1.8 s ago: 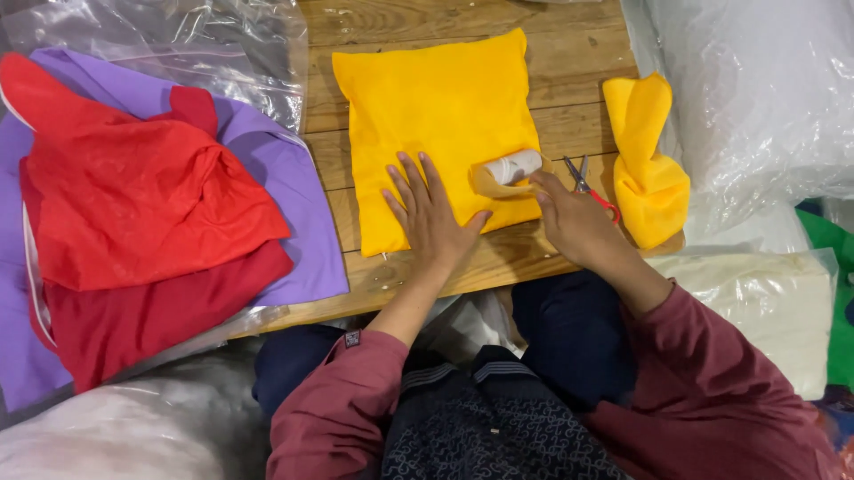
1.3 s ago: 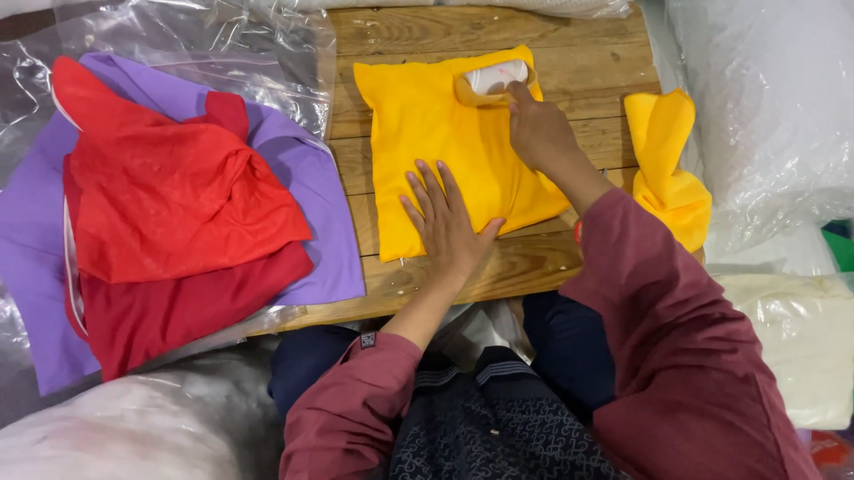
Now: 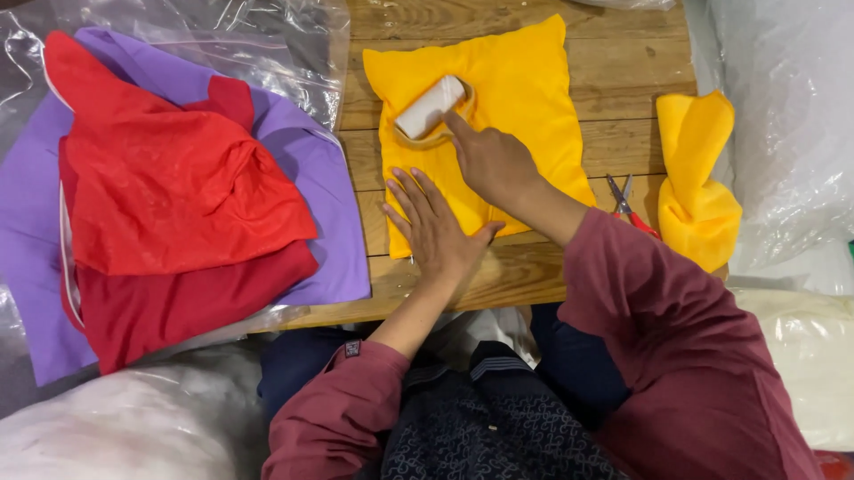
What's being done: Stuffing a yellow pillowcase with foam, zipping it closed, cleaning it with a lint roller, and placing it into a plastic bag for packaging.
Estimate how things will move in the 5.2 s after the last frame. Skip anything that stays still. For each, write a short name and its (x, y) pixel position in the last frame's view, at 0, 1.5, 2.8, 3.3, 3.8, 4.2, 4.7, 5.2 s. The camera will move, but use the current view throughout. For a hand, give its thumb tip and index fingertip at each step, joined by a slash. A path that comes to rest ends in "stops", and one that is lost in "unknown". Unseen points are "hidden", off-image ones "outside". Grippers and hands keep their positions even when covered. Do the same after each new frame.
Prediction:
lint roller with tan handle: (450, 127) (465, 106) (477, 174) (401, 131) (555, 188) (490, 120) (457, 61) (577, 205)
left hand: (495, 229)/(413, 168) (504, 223)/(418, 167) (492, 228)/(403, 169) (492, 231)/(404, 169) (493, 230)/(467, 163) (506, 229)/(457, 152) (502, 228)/(455, 155) (537, 267)/(540, 217)
right hand: (456, 138)/(447, 118) (468, 116)/(464, 92) (483, 187)/(465, 165) (409, 144)/(395, 121) (564, 192)/(553, 174) (497, 134)/(492, 113) (466, 65)/(459, 45) (591, 211)/(580, 194)

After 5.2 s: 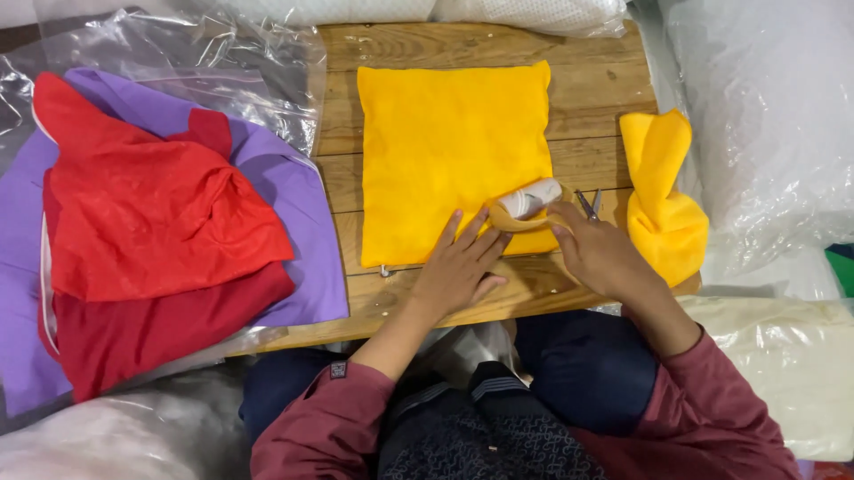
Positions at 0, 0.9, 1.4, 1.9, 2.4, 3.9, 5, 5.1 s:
yellow square pillow: (456, 163) (453, 166) (455, 165) (454, 171) (444, 165) (455, 214) (463, 208) (463, 205)
lint roller with tan handle: (544, 221) (484, 82) (581, 111) (584, 121) stops
left hand: (510, 283)/(510, 234) (507, 280)/(507, 230) (412, 223)/(407, 201) (402, 269)/(359, 192) (468, 269)/(483, 188) (467, 216)/(449, 174) (480, 231)/(451, 178) (472, 223)/(438, 171)
right hand: (556, 226)/(547, 211) (485, 85)/(483, 69) (582, 114)/(583, 97) (533, 203)/(539, 159) (506, 197)/(546, 177) (462, 213)/(456, 166) (511, 171)/(542, 133) (516, 170)/(544, 125)

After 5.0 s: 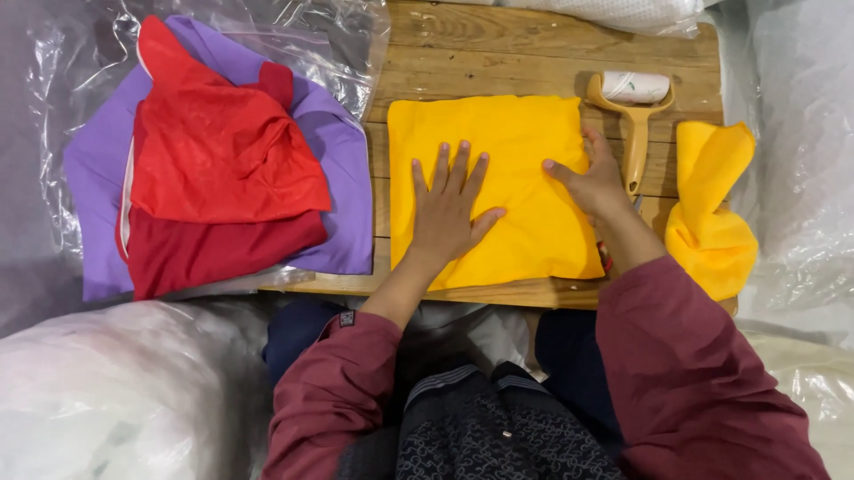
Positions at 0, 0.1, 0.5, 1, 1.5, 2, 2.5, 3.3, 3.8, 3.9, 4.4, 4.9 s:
yellow square pillow: (494, 189) (494, 186) (493, 184) (487, 178) (469, 171) (469, 171) (469, 171) (469, 171) (469, 171) (469, 171) (464, 176) (514, 187)
clear plastic zip bag: hidden hidden hidden hidden hidden (288, 78) (403, 33) (472, 143) (474, 154) (480, 160) (453, 103) (413, 88)
left hand: (505, 210)/(486, 155) (498, 202)/(474, 147) (436, 152)/(402, 118) (367, 153)/(342, 115) (364, 151)/(342, 105) (358, 149)/(333, 93) (340, 132)/(290, 80) (528, 210)/(523, 189) (531, 222)/(537, 206) (530, 220)/(534, 204) (372, 149)/(383, 164) (403, 157)/(443, 137)
right hand: (547, 159)/(587, 126) (553, 159)/(590, 118) (564, 157)/(620, 103) (496, 194)/(501, 155) (397, 123)/(386, 93) (351, 84)/(343, 79) outside (528, 219)/(528, 218) (537, 219)/(550, 218) (547, 216)/(555, 215) (535, 191)/(563, 156) (602, 187)/(585, 161)

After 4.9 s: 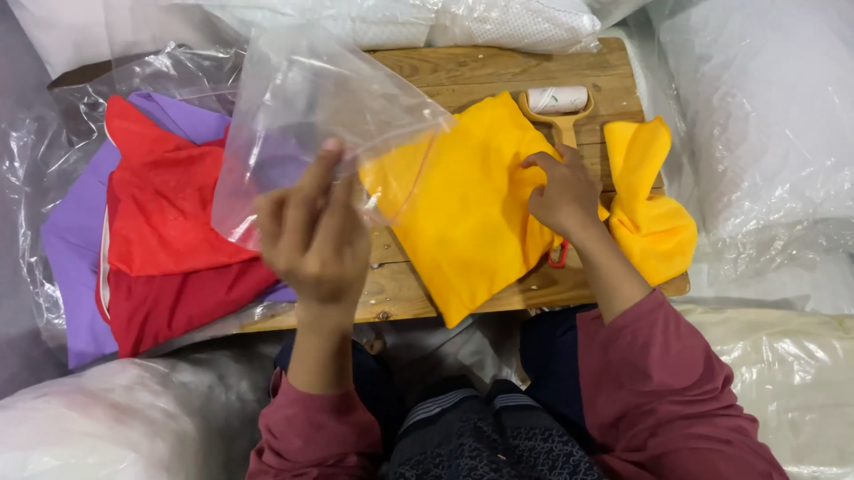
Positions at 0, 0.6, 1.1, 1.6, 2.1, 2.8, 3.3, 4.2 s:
yellow square pillow: (470, 203) (483, 202) (586, 159) (504, 234) (510, 260) (508, 263) (499, 212) (463, 249)
clear plastic zip bag: (320, 127) (340, 141) (347, 149) (364, 167) (365, 172) (425, 136) (434, 137) (363, 202)
left hand: (321, 185)/(356, 164) (395, 232)/(396, 189) (379, 201)/(384, 154) (413, 250)/(426, 188) (438, 243)/(439, 175) (419, 227)/(411, 226) (424, 239)/(428, 240) (463, 206)/(456, 175)
right hand: (541, 191)/(523, 169) (473, 214)/(494, 173) (594, 173)/(588, 154) (498, 261)/(503, 155) (475, 208)/(468, 172) (448, 287)/(460, 224) (478, 193)/(476, 165) (473, 263)/(489, 187)

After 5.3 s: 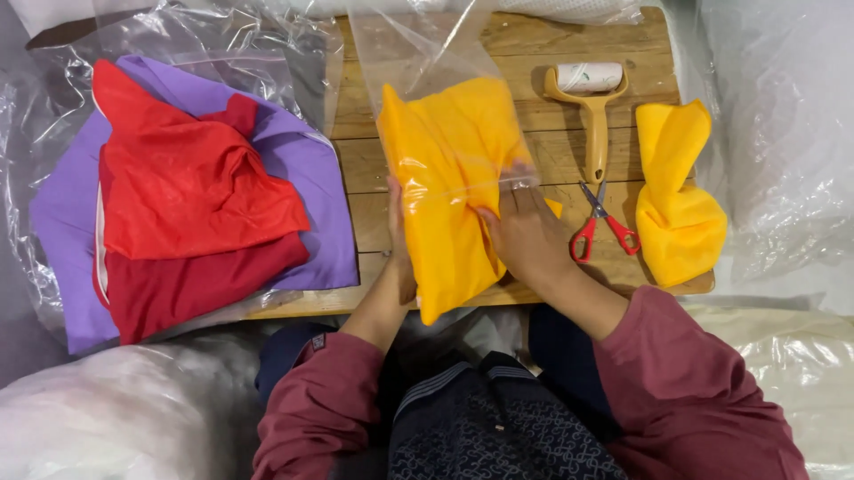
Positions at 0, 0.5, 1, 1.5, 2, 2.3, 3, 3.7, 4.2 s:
yellow square pillow: (456, 189) (479, 193) (463, 171) (455, 158) (446, 151) (429, 128) (433, 125) (438, 124) (443, 162)
clear plastic zip bag: (440, 100) (448, 112) (445, 116) (439, 125) (438, 134) (429, 128) (437, 136) (447, 138) (450, 177)
left hand: (391, 175)/(446, 152) (403, 177)/(452, 169) (405, 186)/(447, 188) (373, 202)/(432, 176) (412, 220)/(442, 200) (417, 237)/(443, 207) (428, 155)/(420, 108) (447, 164)/(417, 107) (452, 187)/(430, 130)
right hand: (469, 204)/(495, 173) (437, 259)/(456, 189) (430, 222)/(429, 171) (422, 204)/(421, 147) (416, 205)/(418, 146) (394, 181)/(403, 112) (434, 229)/(415, 197) (521, 142)/(527, 97) (504, 171)/(515, 120)

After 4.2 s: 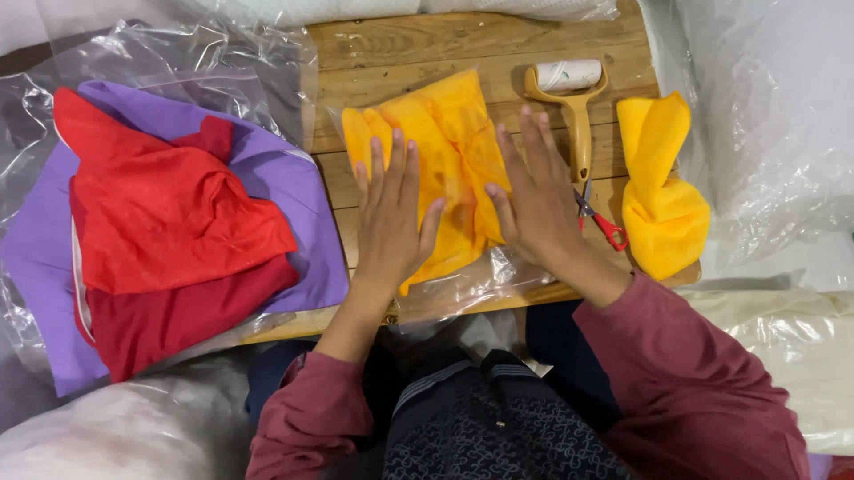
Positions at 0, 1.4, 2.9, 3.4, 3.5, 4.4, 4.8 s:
yellow square pillow: (430, 176) (424, 174) (433, 150) (408, 172) (411, 177) (399, 167) (405, 171)
clear plastic zip bag: (438, 191) (429, 189) (443, 161) (414, 189) (417, 192) (408, 184) (415, 184)
left hand: (441, 199)/(415, 144) (425, 163)/(408, 127) (349, 147)/(354, 128) (411, 165)/(384, 126) (408, 170)/(386, 131) (443, 237)/(430, 185) (444, 236)/(428, 183)
right hand: (492, 182)/(500, 130) (425, 160)/(418, 120) (422, 245)/(416, 168) (417, 182)/(406, 134) (416, 186)/(403, 141) (447, 224)/(428, 177) (452, 235)/(428, 194)

